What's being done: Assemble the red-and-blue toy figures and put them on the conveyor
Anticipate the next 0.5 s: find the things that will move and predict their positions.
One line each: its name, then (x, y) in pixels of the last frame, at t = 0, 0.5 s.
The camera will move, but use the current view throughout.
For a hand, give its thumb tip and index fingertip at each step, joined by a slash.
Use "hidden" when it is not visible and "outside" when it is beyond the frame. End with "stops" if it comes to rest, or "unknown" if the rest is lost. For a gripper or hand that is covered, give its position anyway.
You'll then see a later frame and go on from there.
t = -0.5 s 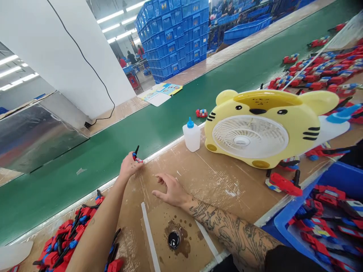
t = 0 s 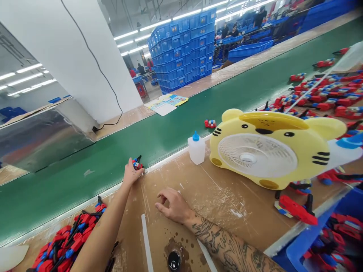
left hand: (142, 169)/(131, 159) outside/(109, 268)

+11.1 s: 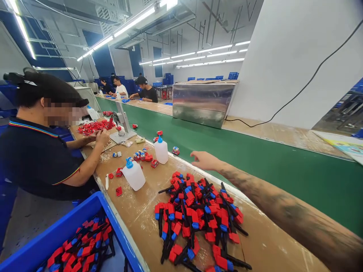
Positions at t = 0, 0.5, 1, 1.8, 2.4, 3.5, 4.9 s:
red toy figure body: (176, 151) (218, 180) outside outside hidden outside hidden
right hand: (195, 163)/(192, 158) (180, 153)/(179, 151) (329, 241)/(322, 249) outside outside outside outside

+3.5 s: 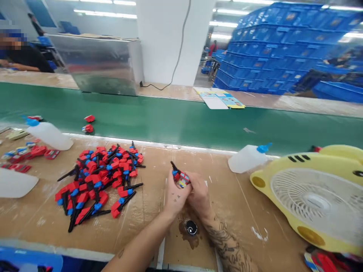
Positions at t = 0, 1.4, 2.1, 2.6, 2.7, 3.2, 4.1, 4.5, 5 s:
red-and-blue toy arm with black barrel: (176, 172) hidden (227, 135) stops
red toy figure body: (183, 180) hidden (232, 138) stops
red-and-blue toy arm with black barrel: hidden hidden (127, 188) (113, 215) (110, 215) (101, 204) (217, 228) (208, 228) (211, 230)
red toy figure body: (88, 129) (88, 129) (88, 129) (88, 129) (88, 129) (125, 134) (218, 166) (224, 168) (219, 171)
right hand: (186, 182)/(186, 172) (186, 177)/(188, 173) (191, 178)/(190, 177) (132, 145)/(132, 144) (125, 139)/(120, 135) (131, 139)/(127, 134) (209, 163)/(205, 159) (209, 167)/(205, 160) (210, 162)/(202, 159)

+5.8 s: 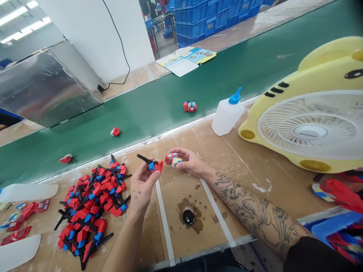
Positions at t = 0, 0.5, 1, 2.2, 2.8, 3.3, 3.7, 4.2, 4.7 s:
red-and-blue toy arm with black barrel: (153, 165) (164, 160) (176, 134) hidden (180, 112) stops
red toy figure body: (173, 159) (173, 163) (181, 141) hidden (184, 114) stops
red-and-blue toy arm with black barrel: (120, 208) (120, 208) (120, 208) hidden (122, 209) (135, 216) (183, 228) (192, 226) (192, 224)
red toy figure body: (116, 131) (116, 131) (116, 131) (132, 128) (167, 172) (171, 174) (185, 158) (178, 161) (179, 161)
left hand: (159, 171)/(153, 159) (167, 165)/(165, 158) (177, 143)/(171, 135) (162, 147)/(157, 140) (115, 223)/(121, 208) (137, 221)/(137, 206) (171, 229)/(190, 227) (184, 230)/(198, 226) (186, 231)/(200, 229)
right hand: (176, 168)/(171, 152) (169, 171)/(167, 158) (175, 160)/(182, 138) (137, 129)/(134, 131) (161, 178)/(165, 167) (172, 181)/(171, 169) (185, 159)/(182, 149) (180, 163)/(174, 155) (181, 164)/(175, 155)

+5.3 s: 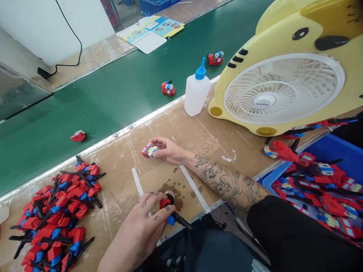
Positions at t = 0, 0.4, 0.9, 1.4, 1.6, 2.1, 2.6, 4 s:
red-and-blue toy arm with black barrel: (170, 214) hidden hidden (82, 158) (93, 123) (116, 96) (41, 110) (41, 110)
red toy figure body: (150, 150) hidden (76, 178) hidden (79, 133) (60, 125) (40, 116) (40, 116)
red toy figure body: (78, 136) (78, 136) (78, 136) (78, 136) (78, 136) (78, 136) (78, 136) (171, 145)
left hand: (160, 217)/(175, 208) (131, 176)/(126, 165) (137, 166)/(133, 157) (158, 152)/(143, 141) (145, 132)/(134, 120) (134, 116)/(129, 108) (115, 150)/(112, 142) (113, 194)/(122, 192)
right hand: (153, 157)/(150, 144) (153, 160)/(148, 146) (148, 167)/(147, 150) (151, 157)/(146, 148) (149, 155)/(151, 135) (149, 159)/(146, 145) (151, 152)/(151, 145) (147, 168)/(148, 152)

